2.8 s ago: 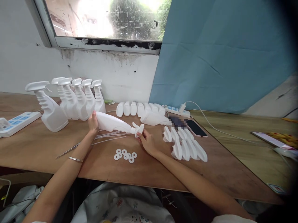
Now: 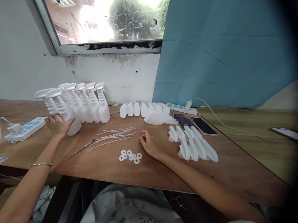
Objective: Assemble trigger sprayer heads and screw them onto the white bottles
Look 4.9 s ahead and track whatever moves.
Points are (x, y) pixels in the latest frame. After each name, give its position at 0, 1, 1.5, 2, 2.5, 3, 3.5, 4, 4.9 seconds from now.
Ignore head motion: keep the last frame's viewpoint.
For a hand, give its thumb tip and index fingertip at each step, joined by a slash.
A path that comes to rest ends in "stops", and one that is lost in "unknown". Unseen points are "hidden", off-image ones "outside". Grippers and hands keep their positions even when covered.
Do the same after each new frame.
white trigger sprayer head: (173, 134) (173, 134) (163, 130) (139, 134) (134, 137) (133, 139) stops
white ring gasket: (123, 152) (123, 153) (131, 143) (131, 134) (131, 134) (133, 135) hidden hidden hidden
left hand: (77, 118)/(66, 117) (126, 157)/(125, 152) (133, 143)/(131, 142) (132, 134)/(130, 133) (132, 134)/(130, 134) (134, 135)/(131, 136) (135, 137)/(134, 136) (134, 137)/(132, 138) (134, 141)/(133, 141)
right hand: (141, 137)/(139, 134) (158, 133)/(155, 130) (156, 132)/(154, 129) (139, 139)/(142, 127) (142, 141)/(137, 132) (136, 144)/(136, 137) (137, 144)/(135, 136) (136, 144)/(135, 138) (134, 142)/(135, 140)

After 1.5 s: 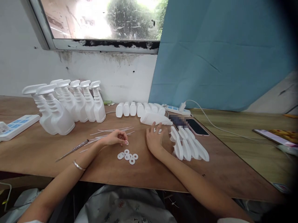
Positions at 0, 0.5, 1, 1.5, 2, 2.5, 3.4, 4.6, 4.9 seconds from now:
white trigger sprayer head: (158, 130) (135, 135) (130, 137) (129, 139) (128, 140) (129, 140) (128, 140) stops
white ring gasket: (127, 143) (127, 134) (127, 134) (129, 135) hidden hidden hidden hidden hidden
left hand: (128, 144)/(126, 142) (127, 134)/(126, 133) (128, 134)/(126, 134) (130, 135)/(127, 136) (130, 137)/(129, 136) (130, 137)/(128, 138) (129, 141)/(128, 141) (128, 137)/(128, 131) (101, 142)/(97, 142)
right hand: (151, 133)/(150, 130) (135, 139)/(138, 128) (137, 141)/(133, 133) (132, 144)/(132, 137) (132, 144)/(131, 136) (132, 144)/(131, 138) (130, 142)/(131, 140) stops

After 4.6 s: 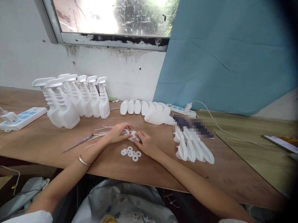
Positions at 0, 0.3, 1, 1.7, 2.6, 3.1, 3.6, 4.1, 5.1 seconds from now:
white plastic bottle: (124, 107) (124, 107) (124, 107) (124, 107) (124, 107) (124, 107) (124, 107) (124, 107) (114, 105)
white trigger sprayer head: (133, 136) (131, 135) (129, 139) (130, 139) (130, 139) (131, 139) (132, 140) (133, 135) (143, 130)
thin white dip tube: hidden hidden (116, 126) (128, 114) (129, 114) (134, 117) (138, 119) (139, 116) (147, 113)
left hand: (132, 134)/(132, 128) (106, 138)/(101, 137) (107, 129)/(108, 127) (135, 132)/(132, 131) (135, 134)/(133, 133) (133, 134)/(133, 135) (132, 135)/(133, 136) (127, 122)/(129, 118) (114, 102)/(108, 96)
right hand: (134, 140)/(134, 137) (135, 140)/(135, 138) (133, 143)/(134, 139) (133, 143)/(132, 135) (134, 143)/(132, 135) (134, 143)/(133, 135) (133, 143)/(132, 135) (135, 140)/(136, 132) (143, 130)/(143, 127)

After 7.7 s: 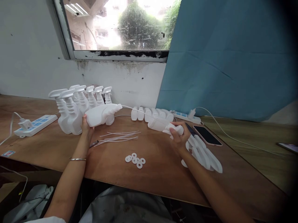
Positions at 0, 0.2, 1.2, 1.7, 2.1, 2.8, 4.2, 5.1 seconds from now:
white plastic bottle: (101, 115) (101, 115) (117, 128) (117, 128) (117, 128) (119, 128) (125, 129) (126, 129)
white trigger sprayer head: (174, 129) (173, 130) (145, 145) (144, 145) (144, 145) (144, 145) (154, 145) (153, 149)
left hand: (87, 115)/(87, 113) (87, 114)/(88, 114) (108, 118)/(108, 116) (108, 118)/(108, 116) (108, 118)/(108, 116) (109, 118)/(109, 117) (114, 120)/(115, 118) (114, 120)/(115, 118)
right hand: (171, 128)/(171, 125) (170, 128)/(170, 126) (179, 117)/(178, 115) unknown

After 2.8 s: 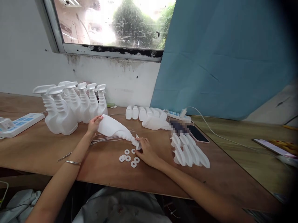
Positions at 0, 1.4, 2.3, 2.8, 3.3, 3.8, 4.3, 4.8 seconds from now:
white plastic bottle: (113, 128) (119, 128) (120, 129) (119, 129) (119, 130) (120, 130) (120, 130) (117, 126)
white trigger sprayer head: (139, 144) (148, 144) (148, 148) (147, 150) (146, 152) (145, 153) (146, 153) (144, 139)
left hand: (103, 118)/(103, 116) (108, 119)/(109, 117) (108, 119)/(109, 117) (108, 119)/(109, 118) (109, 119)/(110, 118) (109, 120)/(110, 118) (109, 120)/(109, 118) (104, 118)/(104, 116)
right hand: (137, 151)/(135, 142) (146, 139)/(148, 134) (145, 138)/(146, 140) (143, 142)/(145, 141) (141, 144)/(142, 145) (141, 146)/(142, 143) (141, 144)/(144, 146) (148, 138)/(145, 134)

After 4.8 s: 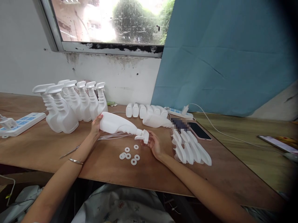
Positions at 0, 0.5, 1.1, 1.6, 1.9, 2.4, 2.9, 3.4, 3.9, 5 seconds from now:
white plastic bottle: (116, 124) (117, 125) (117, 125) (110, 124) (107, 120) (83, 111) (82, 115) (79, 117) stops
white trigger sprayer head: (144, 136) (145, 136) (144, 137) (143, 138) (142, 135) (81, 87) (70, 92) (69, 90) stops
white trigger sprayer head: (176, 137) (176, 137) (176, 137) (176, 137) (176, 137) (176, 137) (176, 137) (176, 137) (176, 137) (145, 138)
white ring gasket: (136, 147) (136, 147) (136, 147) (136, 147) (136, 147) (136, 147) (136, 147) (136, 147) (136, 147) (138, 140)
left hand: (103, 115)/(104, 114) (104, 116)/(104, 115) (104, 115)/(103, 112) (136, 133)/(143, 131) (132, 128)/(135, 128) (89, 101)/(84, 92) (85, 109)/(74, 102) (82, 115)/(71, 109) (78, 116)/(63, 104) (139, 140)/(137, 140)
right hand: (148, 135)/(145, 131) (147, 134)/(144, 142) (147, 135)/(143, 143) (146, 136)/(143, 144) (147, 137)/(142, 142) (147, 136)/(142, 138) (144, 137)/(142, 138) (141, 141)/(141, 139) (148, 139)/(147, 137) (148, 134)/(148, 132)

